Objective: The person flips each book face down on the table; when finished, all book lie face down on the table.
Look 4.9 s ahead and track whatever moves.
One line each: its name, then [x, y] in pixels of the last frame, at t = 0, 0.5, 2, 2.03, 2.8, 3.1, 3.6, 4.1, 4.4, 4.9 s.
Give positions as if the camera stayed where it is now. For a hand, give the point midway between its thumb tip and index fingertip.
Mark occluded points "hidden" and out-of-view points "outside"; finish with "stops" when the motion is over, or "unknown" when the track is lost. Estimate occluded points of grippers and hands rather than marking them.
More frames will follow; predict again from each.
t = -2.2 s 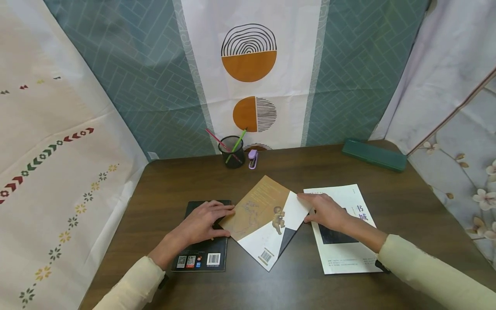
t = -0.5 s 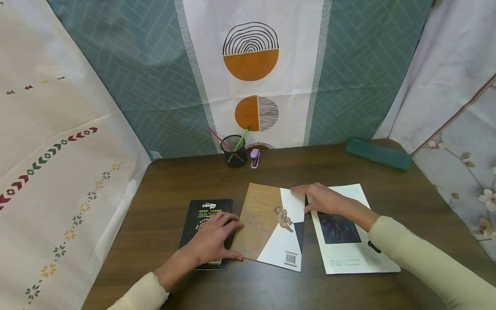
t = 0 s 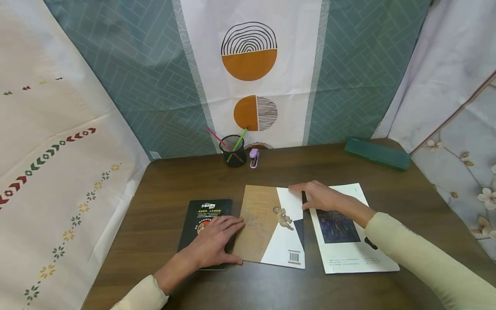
left hand: [242, 243] [242, 250] [241, 253] [241, 253] [241, 231] [254, 216] [290, 212] [319, 235] [325, 247] [326, 252]

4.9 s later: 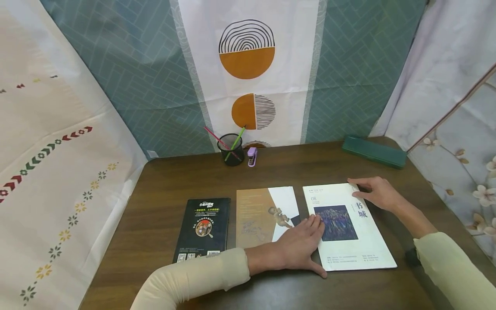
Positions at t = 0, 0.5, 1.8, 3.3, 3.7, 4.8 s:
white magazine with pale green back cover: [343, 225] [343, 226] [345, 212] [347, 191] [343, 186] [326, 177]
left hand: [324, 250] [324, 251] [322, 228] [306, 194] [305, 188] [284, 184]
right hand: [349, 188] [349, 188] [351, 197] [360, 192] [363, 192] [369, 173]

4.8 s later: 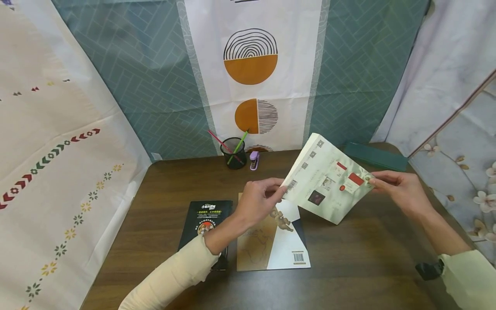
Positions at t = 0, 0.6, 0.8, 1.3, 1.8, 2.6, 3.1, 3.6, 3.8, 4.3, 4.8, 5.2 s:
white magazine with pale green back cover: [327, 180] [323, 185] [321, 187] [318, 192] [318, 194] [319, 201] [323, 204] [325, 205] [326, 206] [329, 208] [331, 210] [333, 212]
left hand: [285, 187] [280, 196] [280, 200] [279, 211] [279, 213] [291, 229] [303, 239] [311, 242] [312, 243] [317, 246] [322, 250] [325, 257]
right hand: [369, 177] [363, 172] [360, 170] [353, 169] [349, 166] [341, 160] [335, 159] [329, 160] [328, 161] [328, 165] stops

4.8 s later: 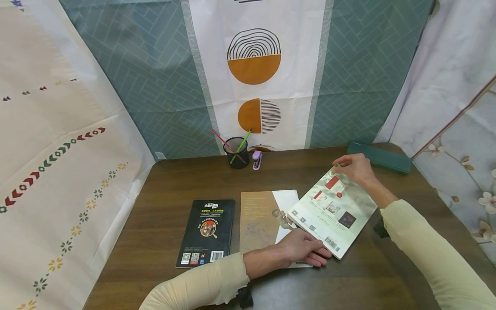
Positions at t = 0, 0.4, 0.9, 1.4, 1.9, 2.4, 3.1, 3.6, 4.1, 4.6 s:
white magazine with pale green back cover: [334, 210] [335, 212] [335, 213] [336, 214] [336, 214] [336, 214] [336, 215] [337, 218] [338, 220] [341, 221]
left hand: [324, 250] [327, 257] [326, 256] [311, 232] [299, 213] [297, 213] [299, 216] [302, 224] [308, 230] [310, 236]
right hand: [332, 167] [331, 168] [333, 169] [342, 176] [357, 191] [363, 199] [367, 204] [368, 202] [367, 199] [365, 196]

